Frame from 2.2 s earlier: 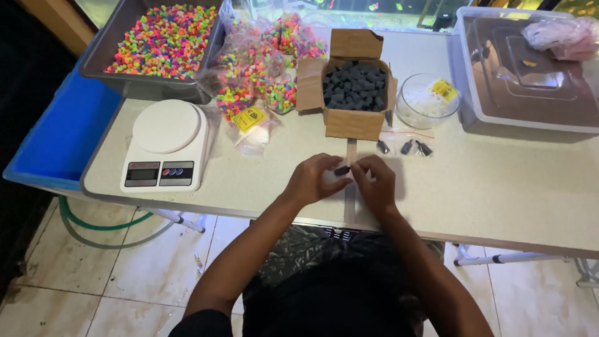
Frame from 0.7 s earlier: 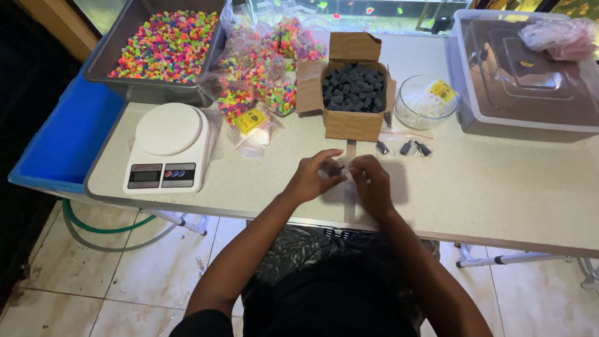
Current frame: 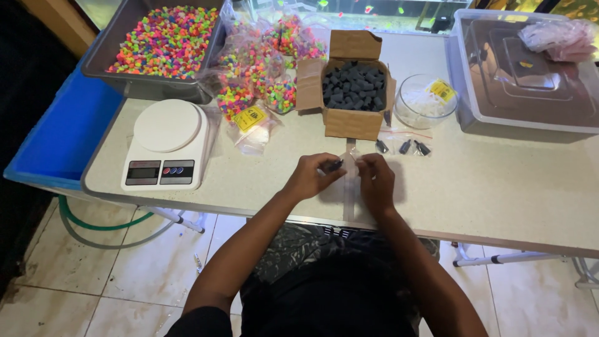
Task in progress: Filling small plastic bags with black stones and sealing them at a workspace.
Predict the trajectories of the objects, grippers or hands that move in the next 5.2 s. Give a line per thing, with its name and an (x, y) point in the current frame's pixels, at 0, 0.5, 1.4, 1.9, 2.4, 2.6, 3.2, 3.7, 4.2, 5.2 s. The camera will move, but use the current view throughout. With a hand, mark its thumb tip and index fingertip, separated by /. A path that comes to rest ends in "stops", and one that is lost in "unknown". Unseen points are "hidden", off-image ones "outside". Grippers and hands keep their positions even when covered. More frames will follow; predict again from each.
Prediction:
small clear zip bag: (344, 164) (342, 164) (342, 171) (340, 173) (341, 170) (342, 169) (348, 162) (428, 147) (439, 150) (433, 145)
black air stone: (332, 166) (330, 166) (342, 177) (339, 178) (339, 175) (341, 174) (349, 168) (424, 151) (437, 155) (432, 150)
left hand: (345, 173)/(342, 162) (344, 177)/(339, 161) (343, 169)/(342, 164) (339, 165)/(339, 163) (337, 159)/(338, 161) (335, 159)/(337, 160) (338, 158)/(341, 150) stops
right hand: (359, 159)/(361, 161) (339, 170)/(346, 164) (343, 167)/(347, 165) (343, 168)/(346, 167) (350, 160)/(348, 164) (351, 159)/(350, 163) (362, 155)/(357, 159) (444, 138)/(440, 139) (458, 140)/(462, 137) (442, 146)/(443, 144)

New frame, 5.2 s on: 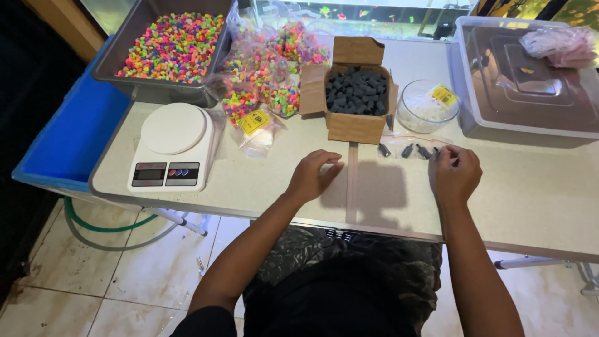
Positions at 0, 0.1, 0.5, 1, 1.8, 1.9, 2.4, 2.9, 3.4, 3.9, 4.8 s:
small clear zip bag: hidden hidden hidden hidden hidden hidden (256, 145) (332, 153) (341, 155) (340, 154) (345, 165)
left hand: (342, 166)/(342, 158) (341, 165)/(340, 158) (341, 166)/(340, 160) (322, 161)/(320, 155) (260, 150)/(261, 144) (259, 149)/(260, 147) (266, 152)/(266, 151) (324, 144)/(327, 141) (331, 146)/(333, 143) (332, 145)/(337, 146) (350, 166)/(342, 159)
right hand: (446, 150)/(447, 149) (443, 149)/(444, 149) (352, 175)/(356, 174) (353, 171)/(358, 173) (354, 169)/(360, 171) (354, 169)/(359, 171) (354, 168)/(360, 171) (340, 163)/(339, 150) (357, 161)/(358, 150) (349, 158)/(351, 148) (346, 161)/(347, 167)

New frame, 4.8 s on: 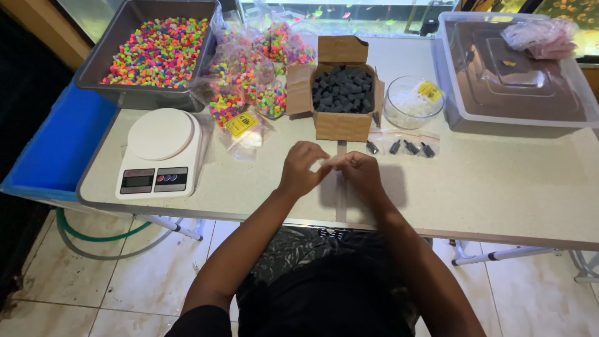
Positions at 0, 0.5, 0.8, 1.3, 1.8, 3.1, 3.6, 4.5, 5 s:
left hand: (337, 164)/(329, 158) (338, 171)/(338, 164) (334, 166)/(337, 162) (330, 160)/(327, 158) (336, 167)/(333, 163) (341, 182)/(341, 154) (342, 180)/(339, 153) (341, 181)/(340, 153) (339, 180)/(334, 151)

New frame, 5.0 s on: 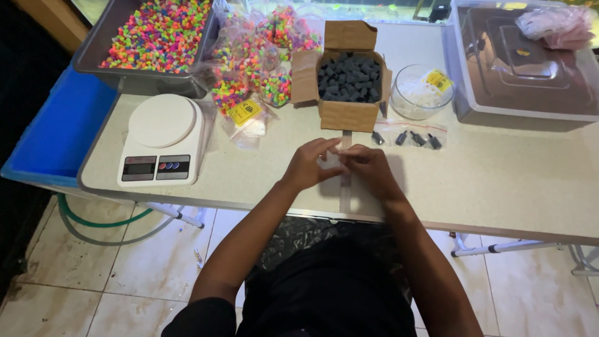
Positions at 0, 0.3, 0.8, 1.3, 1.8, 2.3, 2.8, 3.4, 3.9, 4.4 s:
left hand: (346, 171)/(342, 141) (340, 156)/(338, 136) (330, 145)/(329, 137) (329, 149)/(325, 131) (345, 168)/(332, 130) (341, 174)/(344, 145) (343, 175)/(342, 145) (343, 171)/(342, 143) stops
right hand: (340, 160)/(337, 153) (342, 157)/(337, 149) (335, 166)/(334, 157) (336, 161)/(336, 154) (337, 163)/(337, 159) (341, 164)/(340, 164) (343, 162)/(342, 155) (351, 148)/(349, 146) (335, 80)/(338, 73) (326, 79)/(329, 78)

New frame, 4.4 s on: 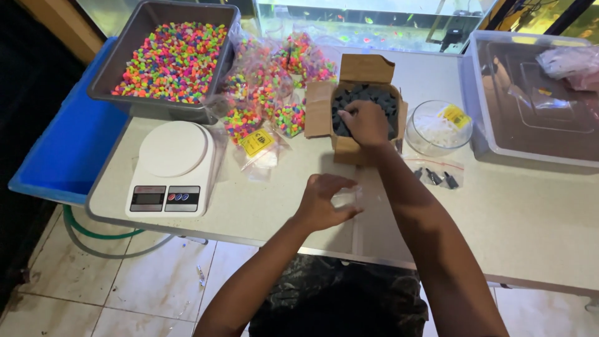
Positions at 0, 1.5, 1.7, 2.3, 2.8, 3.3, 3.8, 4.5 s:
left hand: (359, 210)/(355, 182) (360, 208)/(356, 182) (358, 208)/(354, 182) (356, 212)/(358, 177) (357, 209)/(356, 189) (347, 186)/(350, 184) (346, 186)/(335, 177) (354, 191)/(353, 189)
right hand: (341, 112)/(344, 111) (361, 187)/(357, 191) (355, 192)/(354, 194) (360, 190)/(363, 179) (352, 191)/(355, 188) (354, 189)/(354, 190) (360, 187)/(358, 187) (364, 190)/(353, 189)

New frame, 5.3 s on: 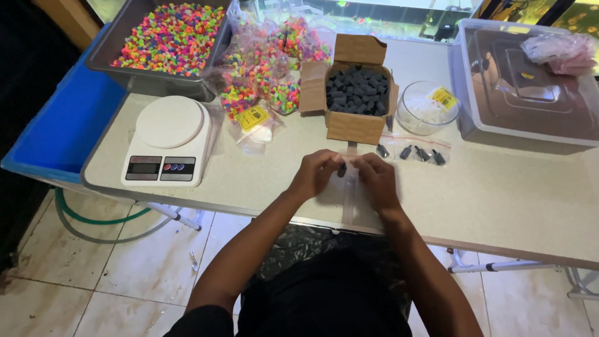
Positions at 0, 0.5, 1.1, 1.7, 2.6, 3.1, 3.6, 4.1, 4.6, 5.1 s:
small clear zip bag: (346, 167) (370, 159) (455, 153) (458, 150) (456, 151) (454, 153) stops
black air stone: (342, 169) (367, 168) (450, 158) stops
left hand: (342, 156)/(343, 162) (337, 153)/(338, 162) (337, 155)/(339, 165) (338, 156)/(340, 164) (337, 156)/(339, 163) (337, 156)/(340, 163) (341, 157)/(341, 162) (343, 159)/(340, 164) (307, 145)/(306, 145) (263, 146)/(259, 124)
right hand: (355, 157)/(353, 167) (382, 153)/(375, 164) (471, 148)/(462, 154) (469, 142)/(470, 137) (464, 151)/(463, 150) (455, 152)/(458, 153) (454, 150)/(454, 157) (338, 171)/(342, 171) (342, 171)/(345, 173) (342, 170)/(346, 171)

